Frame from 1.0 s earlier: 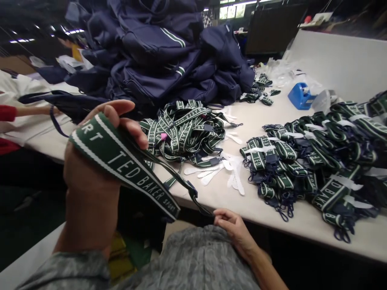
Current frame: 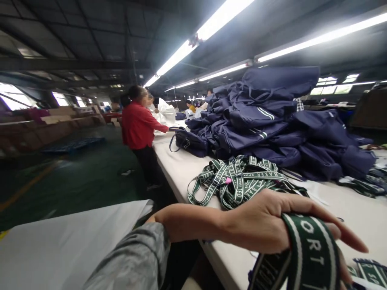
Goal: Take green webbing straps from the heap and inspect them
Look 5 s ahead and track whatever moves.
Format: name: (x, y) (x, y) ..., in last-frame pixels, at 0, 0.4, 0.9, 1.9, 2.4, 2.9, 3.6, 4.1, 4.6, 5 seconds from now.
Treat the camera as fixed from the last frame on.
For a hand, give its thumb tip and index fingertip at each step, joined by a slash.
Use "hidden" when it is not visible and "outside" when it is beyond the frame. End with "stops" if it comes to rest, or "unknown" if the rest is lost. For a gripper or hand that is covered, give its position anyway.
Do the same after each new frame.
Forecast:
green lettered webbing strap: (308, 246) (304, 227) (275, 220) (300, 185) (311, 162) (330, 167) (282, 194) outside (292, 268) outside
left hand: (332, 236)/(376, 265) (322, 191)/(340, 194) (286, 181)/(286, 186) (286, 185)/(307, 172) (311, 161)/(318, 159) (352, 161)/(364, 157) (305, 150)/(304, 144) outside (250, 250)/(257, 221) outside/(296, 276)
right hand: (236, 231)/(230, 221) outside/(283, 282) (291, 277)/(278, 269) unknown

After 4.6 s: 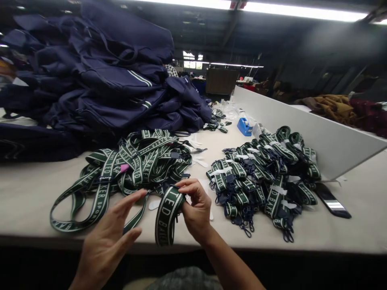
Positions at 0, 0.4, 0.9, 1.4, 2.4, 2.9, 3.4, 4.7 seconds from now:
green lettered webbing strap: (169, 211) (178, 233) (172, 225) (185, 223) (192, 221) (203, 237) (204, 231) (184, 210)
left hand: (137, 230)/(136, 199) (182, 237)/(181, 207) (175, 251)/(180, 229) (184, 253)/(184, 237) (198, 242)/(195, 234) (204, 250)/(207, 241) (203, 245)/(206, 236) (176, 228)/(179, 218)
right hand: (175, 198)/(178, 196) (185, 201)/(189, 209) (182, 209)/(172, 202) (182, 209)/(184, 203) (193, 192)/(194, 195) (213, 207)/(215, 204) (212, 200)/(214, 204) (189, 205)/(191, 215)

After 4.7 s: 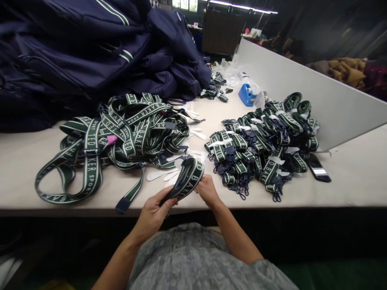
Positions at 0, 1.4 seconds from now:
green lettered webbing strap: (184, 180) (168, 178)
left hand: (176, 197)/(179, 187) (179, 185)/(172, 178)
right hand: (189, 175)/(190, 184) (181, 190)/(179, 191)

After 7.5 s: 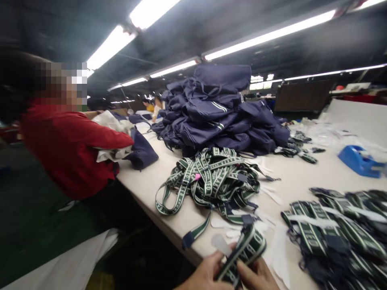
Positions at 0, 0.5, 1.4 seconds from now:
green lettered webbing strap: (242, 254) (226, 247) (228, 250)
white paper band: (221, 245) (214, 226) (219, 244)
left hand: (237, 286)/(235, 250) (227, 243)/(225, 228) (227, 253)/(228, 232)
right hand: (233, 252)/(226, 250) (230, 242)/(220, 232) (228, 247)/(227, 259)

